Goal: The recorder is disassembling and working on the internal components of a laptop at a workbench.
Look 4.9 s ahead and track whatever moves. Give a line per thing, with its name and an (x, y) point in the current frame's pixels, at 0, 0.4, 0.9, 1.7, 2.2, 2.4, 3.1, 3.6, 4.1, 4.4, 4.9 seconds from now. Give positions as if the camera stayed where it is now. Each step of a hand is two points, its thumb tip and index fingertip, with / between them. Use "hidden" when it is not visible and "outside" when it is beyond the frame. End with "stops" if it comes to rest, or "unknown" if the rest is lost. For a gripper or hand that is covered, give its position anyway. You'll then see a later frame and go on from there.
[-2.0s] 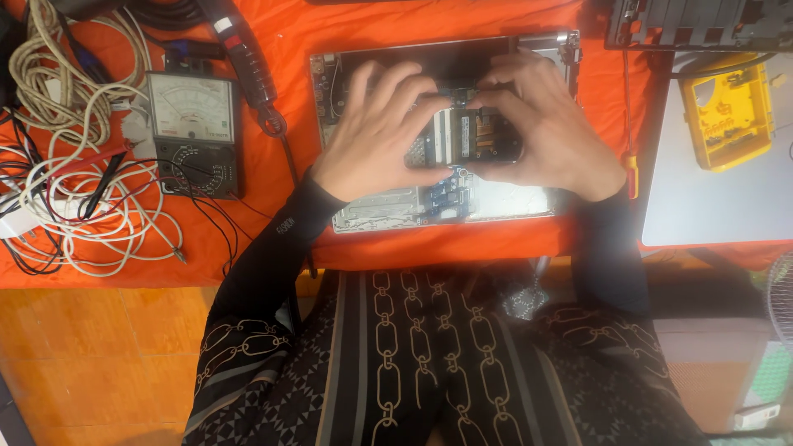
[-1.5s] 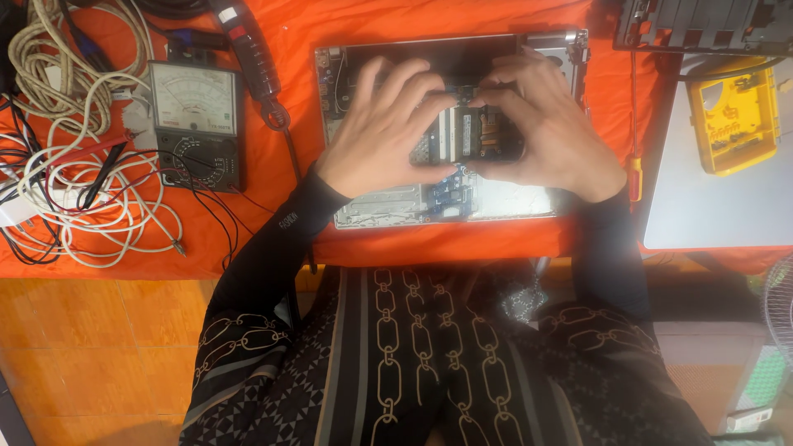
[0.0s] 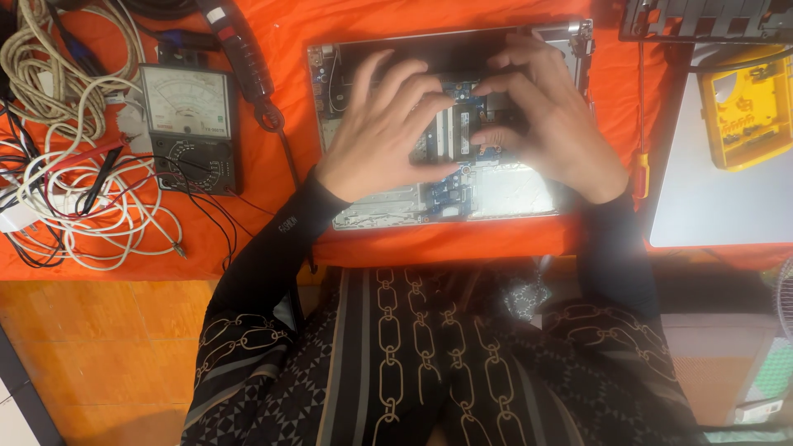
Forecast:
green RAM module with white label: (467, 131) (463, 129) (459, 131) (478, 139) (469, 145) (471, 150) (446, 154) (464, 120) (456, 123) (451, 133) (450, 132)
left hand: (454, 167)/(441, 101) (455, 167)/(441, 98) (455, 168)/(440, 99) (456, 165)/(447, 93) (457, 166)/(449, 97) (456, 167)/(449, 97) (441, 172)/(432, 101) (445, 157)/(435, 83) (443, 150)/(429, 81) stops
right hand: (474, 145)/(483, 96) (471, 140)/(474, 91) (467, 140)/(473, 94) (476, 136)/(477, 89) (478, 137)/(476, 96) (478, 139)/(475, 97) (464, 148)/(463, 98) (467, 128)/(468, 80) (465, 123)/(464, 78) (461, 123)/(462, 80) (458, 124)/(456, 80)

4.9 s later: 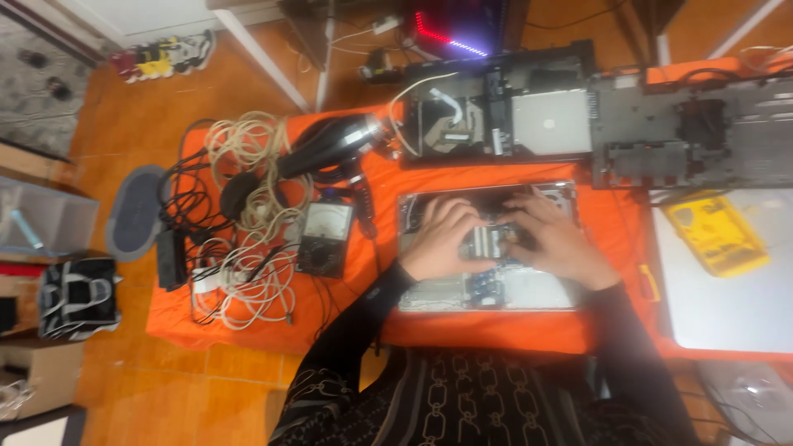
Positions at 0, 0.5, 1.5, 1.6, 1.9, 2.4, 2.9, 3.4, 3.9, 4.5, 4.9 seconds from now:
green RAM module with white label: (457, 138) (457, 138) (457, 138) (457, 138) (461, 140) (470, 145) (462, 206) (471, 219) (553, 226) (541, 264) (541, 265)
left hand: (492, 269)/(483, 224) (502, 269)/(493, 221) (469, 210)/(455, 180) (459, 203)/(446, 179) (448, 199)/(437, 176) (435, 191)/(428, 171) (457, 228)/(463, 211) (464, 232)/(463, 230) (430, 202)/(426, 197) (513, 288)/(510, 233) (518, 291)/(514, 238)
right hand: (505, 248)/(501, 221) (514, 249)/(510, 222) (490, 146)/(494, 125) (477, 142)/(484, 120) (477, 146)/(482, 134) (490, 145)/(488, 143) (471, 212)/(477, 176) (466, 250)/(482, 201) (557, 253)/(572, 212) (542, 286)/(543, 241) (539, 290)/(538, 244)

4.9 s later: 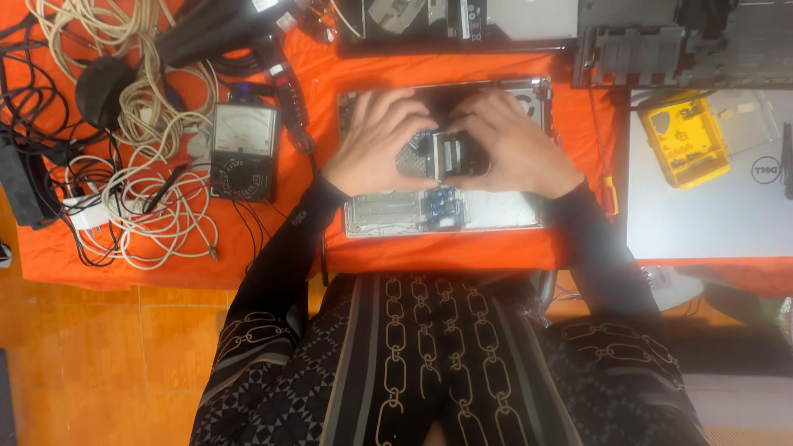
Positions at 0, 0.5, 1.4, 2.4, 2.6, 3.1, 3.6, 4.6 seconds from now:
right hand: (453, 184)/(453, 131) (451, 186)/(452, 130) (447, 185)/(450, 132) (459, 175)/(453, 134) (456, 175)/(452, 135) (458, 165)/(452, 132) (452, 158)/(455, 120) (451, 158)/(451, 107)

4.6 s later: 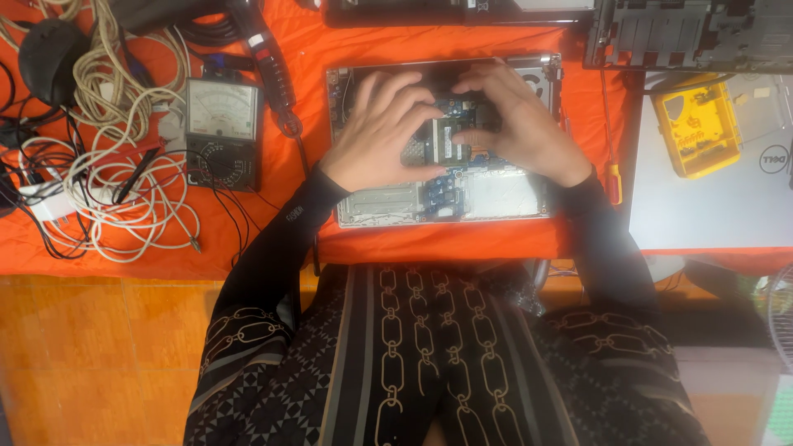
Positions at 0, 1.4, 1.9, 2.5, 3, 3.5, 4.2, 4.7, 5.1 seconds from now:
left hand: (441, 174)/(433, 114) (305, 62)/(313, 41) (317, 72)/(323, 35) (311, 66)/(308, 14) (308, 60)/(308, 19) (347, 89)/(322, 59) (354, 127)/(333, 54) (357, 120)/(335, 46) (357, 118)/(336, 41)
right hand: (455, 144)/(455, 88) (576, 36)/(574, 35) (563, 30)/(574, 26) (569, 27)/(580, 3) (563, 31)/(572, 8) (567, 26)/(571, 10) (553, 24)/(558, 12) (550, 23)/(553, 16) (552, 16)/(556, 13)

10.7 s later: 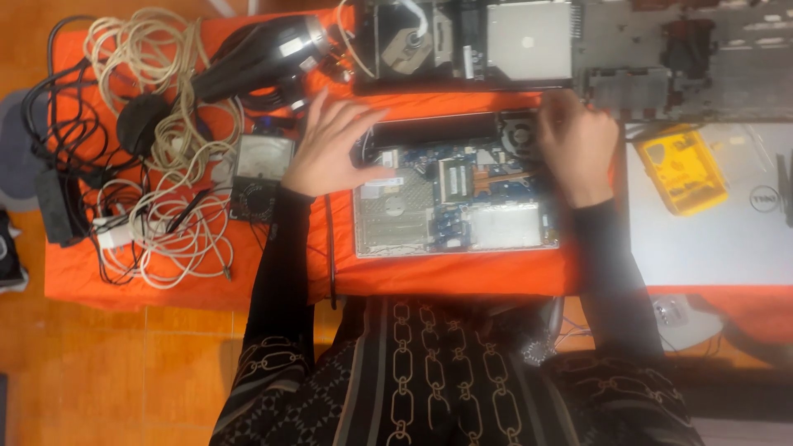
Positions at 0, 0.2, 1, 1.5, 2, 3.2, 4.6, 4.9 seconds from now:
left hand: (389, 179)/(381, 110) (366, 139)/(373, 114) (392, 150)/(392, 133) (391, 146)/(386, 139) (398, 154)/(400, 138) (433, 161)/(438, 138) (429, 144)/(429, 139) (430, 148)/(424, 150)
right hand: (545, 103)/(548, 103) (562, 106)/(562, 114) (542, 99)/(546, 103) (542, 103)/(543, 103) (528, 101)/(528, 100) (468, 162)/(459, 145) (474, 157)/(463, 142) (472, 154)/(461, 137)

